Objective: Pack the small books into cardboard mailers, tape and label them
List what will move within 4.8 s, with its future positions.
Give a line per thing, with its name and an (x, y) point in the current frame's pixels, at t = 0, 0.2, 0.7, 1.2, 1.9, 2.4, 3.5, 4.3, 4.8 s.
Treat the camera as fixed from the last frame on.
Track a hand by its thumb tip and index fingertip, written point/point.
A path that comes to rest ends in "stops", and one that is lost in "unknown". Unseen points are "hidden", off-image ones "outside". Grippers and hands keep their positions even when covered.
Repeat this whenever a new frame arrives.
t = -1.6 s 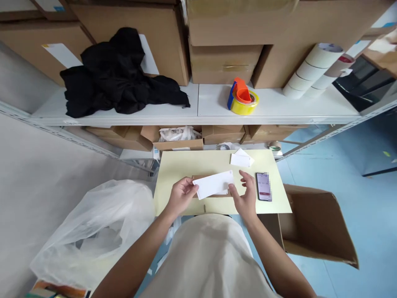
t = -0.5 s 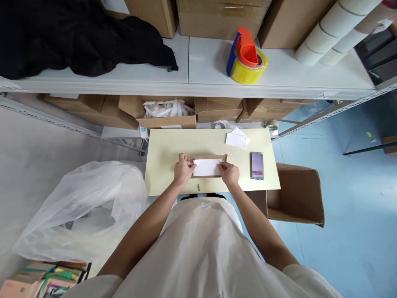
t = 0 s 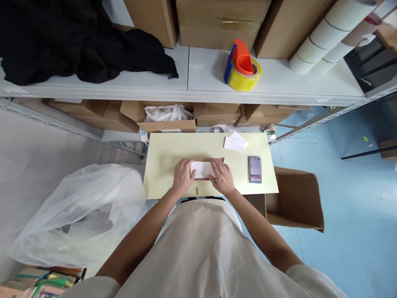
white shipping label: (203, 170) (205, 168) (205, 169) (205, 169) (288, 211) (301, 214) hidden hidden hidden
small taped cardboard mailer: (204, 169) (204, 169) (204, 169) (203, 168) (290, 212) (301, 214) hidden hidden hidden
left hand: (196, 171)/(194, 160) (202, 179)/(203, 165) (191, 183)/(190, 168) (192, 169)/(186, 166) (281, 204)/(279, 186) (289, 212)/(293, 203) (133, 257)/(129, 249) outside outside
right hand: (211, 175)/(212, 161) (208, 177)/(211, 162) (212, 183)/(218, 170) (219, 172)/(222, 169) (309, 231)/(309, 229) (295, 222)/(306, 216) (141, 230)/(140, 231) outside outside

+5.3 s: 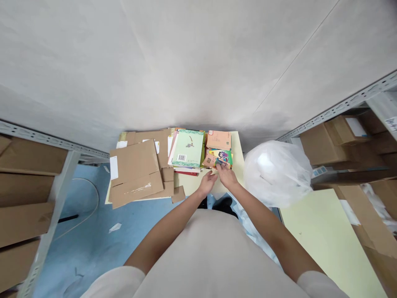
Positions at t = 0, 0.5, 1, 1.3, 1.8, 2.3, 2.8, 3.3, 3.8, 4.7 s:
small pink picture book: (218, 159) (228, 171) (331, 257) outside outside outside outside outside outside outside
left hand: (218, 175)/(215, 172) (230, 181)/(230, 177) (339, 261)/(329, 250) outside/(350, 285) outside/(361, 287) outside outside outside outside outside
right hand: (221, 172)/(217, 167) (227, 194)/(227, 180) (378, 274)/(356, 258) outside outside outside outside outside outside outside

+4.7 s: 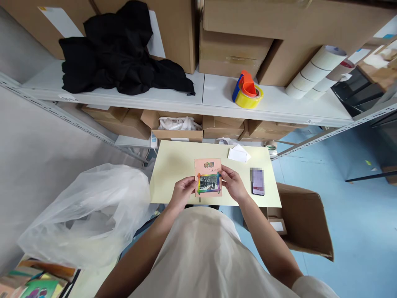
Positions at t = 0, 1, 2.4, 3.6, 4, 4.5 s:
small pink picture book: (208, 177) (190, 168) (167, 151) hidden (168, 150) (168, 150)
orange and blue tape dispenser with yellow tape: (247, 91) (247, 91) (247, 91) (248, 92) (242, 155) (236, 176)
left hand: (199, 182)/(200, 179) (176, 176)/(176, 167) (174, 155)/(176, 151) (247, 95)/(240, 90) (240, 164)/(231, 154) (236, 183)/(232, 176)
right hand: (221, 173)/(216, 166) (192, 173)/(194, 168) (197, 164)/(198, 161) (264, 91)/(261, 90) (255, 164)/(254, 158) (246, 180)/(243, 177)

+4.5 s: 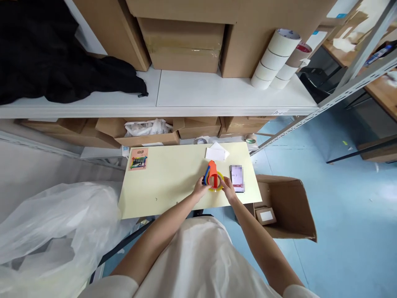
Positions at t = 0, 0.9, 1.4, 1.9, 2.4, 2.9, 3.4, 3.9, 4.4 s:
white foam wrapping sheet: hidden hidden hidden hidden hidden (74, 249) outside hidden (80, 223)
left hand: (212, 186)/(209, 178) (199, 196)/(197, 189) (150, 236)/(149, 227) outside outside (81, 241)/(79, 238) outside outside (104, 207)/(101, 176)
right hand: (222, 180)/(221, 178) (219, 185)/(225, 175) (175, 200)/(174, 199) outside/(69, 295) outside/(35, 296) (101, 227)/(101, 227) (8, 246)/(6, 247) outside (123, 206)/(128, 196)

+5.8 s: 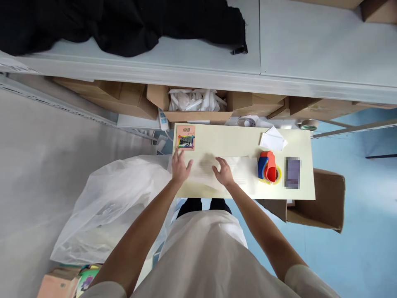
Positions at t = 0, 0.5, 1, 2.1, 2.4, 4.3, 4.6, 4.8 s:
small pink picture book: (185, 137) (190, 142) (240, 177) (248, 177) (237, 176) (234, 175) (236, 174) (236, 173)
white foam wrapping sheet: (214, 171) (215, 174) (215, 174) (223, 175) (216, 175) (214, 173) (217, 174) (218, 175)
left hand: (192, 161)/(186, 151) (185, 150)/(185, 148) unknown
right hand: (214, 167)/(215, 158) (197, 151)/(196, 145) (249, 186)/(246, 179) (252, 189)/(254, 183) (244, 185)/(239, 180) (239, 182)/(241, 181) stops

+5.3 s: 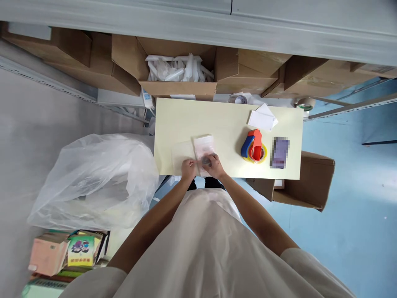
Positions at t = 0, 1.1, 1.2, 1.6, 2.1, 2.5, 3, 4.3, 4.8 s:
small pink picture book: (204, 154) (191, 151) (189, 151) (188, 148) (174, 114) stops
white foam wrapping sheet: (196, 155) (191, 151) (189, 152) (189, 149) (174, 115) stops
left hand: (195, 164)/(195, 161) (180, 160)/(185, 157) (178, 163)/(179, 160) (186, 169)/(182, 162) (171, 135)/(166, 128) (172, 144)/(165, 132) (181, 192)/(180, 184) unknown
right hand: (203, 166)/(203, 158) (186, 163)/(190, 154) (191, 163)/(192, 155) (195, 165)/(198, 155) (177, 134)/(178, 126) (182, 143)/(185, 135) (205, 176)/(206, 171) outside outside

